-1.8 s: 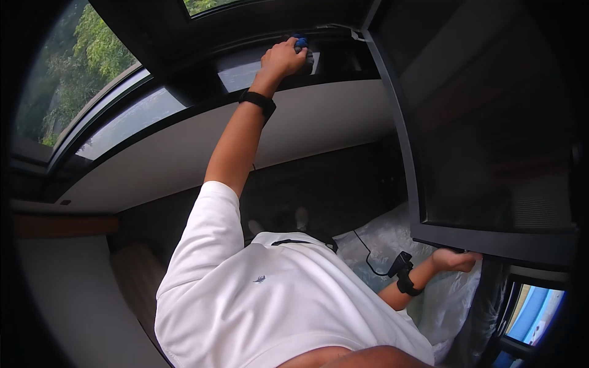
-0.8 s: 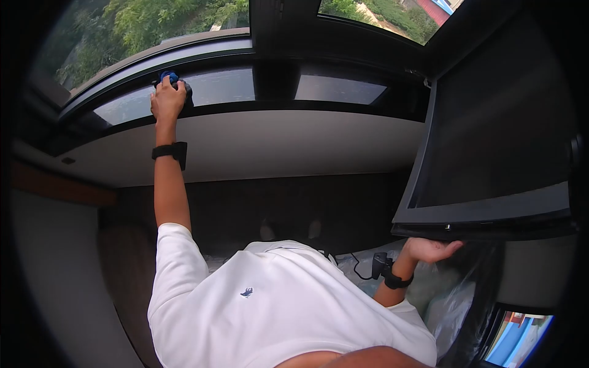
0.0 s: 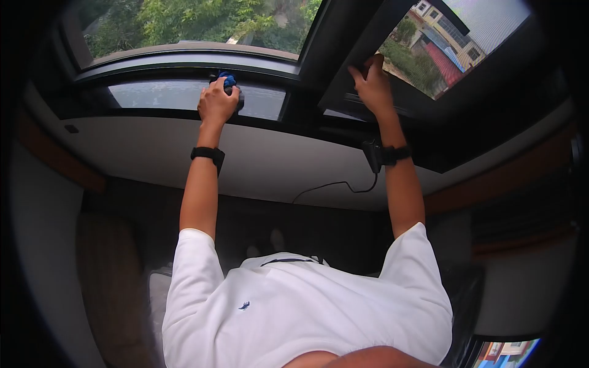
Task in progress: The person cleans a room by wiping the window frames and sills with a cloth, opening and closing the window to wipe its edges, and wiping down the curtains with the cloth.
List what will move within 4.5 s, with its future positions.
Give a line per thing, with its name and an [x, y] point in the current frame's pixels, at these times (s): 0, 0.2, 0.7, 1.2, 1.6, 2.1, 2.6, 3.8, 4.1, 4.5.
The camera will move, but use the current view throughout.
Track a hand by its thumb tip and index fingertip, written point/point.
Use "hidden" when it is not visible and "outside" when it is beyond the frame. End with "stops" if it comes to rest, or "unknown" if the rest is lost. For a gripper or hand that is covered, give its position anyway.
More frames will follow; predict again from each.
blue and gray cloth: [228, 88] [228, 84] [227, 79] [222, 87] [221, 86] [234, 95] [259, 104] [309, 114] [218, 104] [142, 108]
black-framed window sash with screen: [451, 41] [450, 38] [468, 11] outside outside [387, 23] stops
left hand: [234, 87]/[224, 78] [233, 83]/[223, 74] [231, 85]/[221, 77] [235, 88]/[223, 81] [236, 89]/[224, 81] [220, 82]/[224, 77] [278, 110]/[276, 94] [308, 129]/[312, 119] [211, 117]/[206, 92] [62, 121]/[53, 108]
right hand: [347, 65]/[366, 62] [345, 54]/[363, 48] [385, 16]/[396, 9] outside outside [225, 76]/[239, 50] [279, 126]/[272, 93] [293, 139]/[308, 119] [206, 123]/[214, 89] [143, 110]/[141, 81]

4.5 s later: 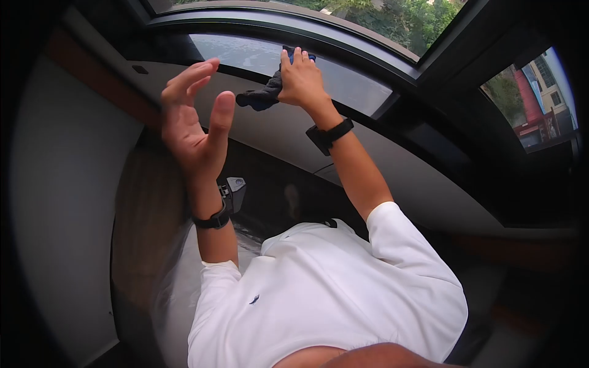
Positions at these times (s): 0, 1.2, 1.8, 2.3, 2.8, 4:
blue and gray cloth: [278, 81] [353, 112] [244, 53] [324, 67] [290, 54] [314, 71]
left hand: [188, 110]/[155, 74] [51, 99]/[54, 56] [246, 76]/[264, 53] [334, 76]/[348, 72] [289, 51]/[295, 47] [326, 70]/[335, 73]
right hand: [278, 83]/[280, 46] [355, 93]/[364, 72] [261, 57]/[268, 46] [341, 82]/[358, 76] [297, 59]/[309, 53] [316, 85]/[328, 77]

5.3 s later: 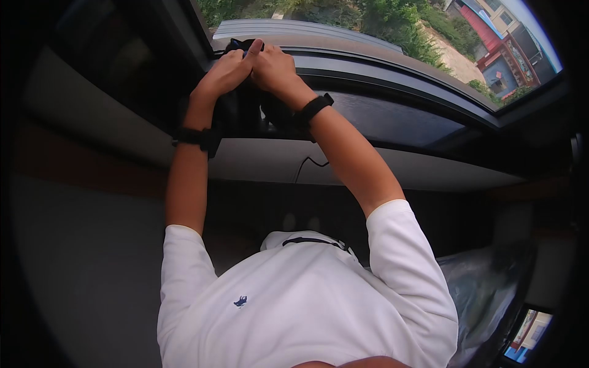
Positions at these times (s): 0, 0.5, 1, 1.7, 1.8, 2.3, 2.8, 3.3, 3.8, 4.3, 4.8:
blue and gray cloth: [243, 50] [373, 60] [324, 55] [349, 59] [360, 63] [315, 47] [279, 58] [439, 99] [513, 231] [495, 290] [508, 283]
left hand: [273, 43]/[247, 65] [393, 79]/[396, 65] [290, 80]/[301, 61] [326, 95]/[334, 74] [334, 94]/[343, 67] [263, 37]/[271, 21] [292, 34]/[296, 46] unknown
right hand: [259, 67]/[261, 61] [369, 80]/[372, 70] [312, 67]/[334, 64] [344, 72]/[364, 64] [354, 69]/[374, 67] [290, 59]/[316, 53] [267, 60]/[288, 54] [442, 106]/[442, 104] [519, 237]/[520, 227] [501, 294]/[501, 289] [508, 301]/[510, 298]

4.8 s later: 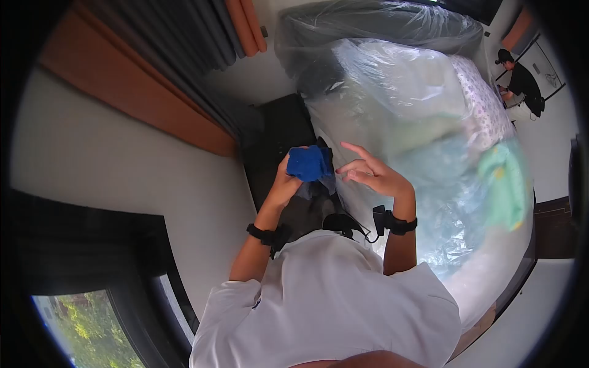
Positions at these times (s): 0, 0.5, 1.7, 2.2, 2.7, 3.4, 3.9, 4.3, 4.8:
blue and gray cloth: [311, 166] [284, 56] [306, 6] [298, 5] outside outside outside outside outside
left hand: [312, 172]/[308, 148] [287, 57]/[277, 49] [300, 7]/outside [299, 3]/outside outside outside outside outside outside
right hand: [351, 174]/[343, 144] [330, 102]/[333, 106] [313, 102]/[324, 95] [301, 15]/[304, 11] outside outside outside outside outside

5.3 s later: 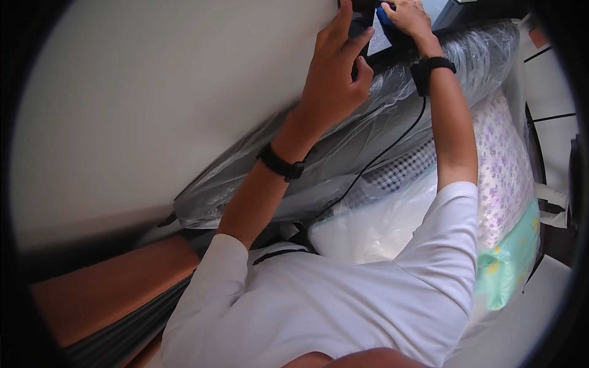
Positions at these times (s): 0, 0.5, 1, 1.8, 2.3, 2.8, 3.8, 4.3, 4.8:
blue and gray cloth: [388, 20] [413, 20] [404, 21] [373, 48] [206, 250] [180, 271] [183, 225] [153, 297] [204, 367]
left hand: [362, 59]/[371, 27] [370, 66]/[372, 28] [371, 66]/[381, 39] [309, 157]/[318, 130] [195, 261]/[182, 237] [182, 274]/[167, 256] [141, 287]/[126, 283] [157, 314]/[139, 305] outside
right hand: [380, 6]/[382, 4] [408, 9]/[410, 12] [400, 9]/[406, 6] [374, 39]/[377, 31] [196, 245]/[190, 231] [179, 280]/[184, 257] [174, 223]/[177, 210] [154, 303]/[140, 285] outside/[194, 364]

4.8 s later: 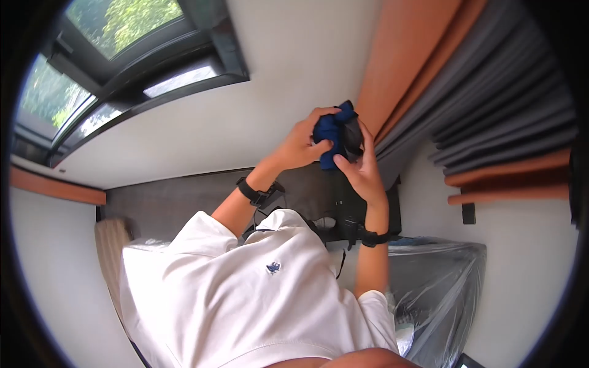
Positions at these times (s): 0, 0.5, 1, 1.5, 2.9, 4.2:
blue and gray cloth: [338, 135] [261, 126] outside [245, 50] outside [241, 39]
left hand: [323, 137]/[329, 106] [251, 119]/[246, 99] outside [248, 47]/[230, 11] outside [237, 21]/[240, 21]
right hand: [333, 151]/[352, 116] [267, 133]/[284, 114] outside [240, 76]/[258, 47] outside [240, 49]/[247, 46]

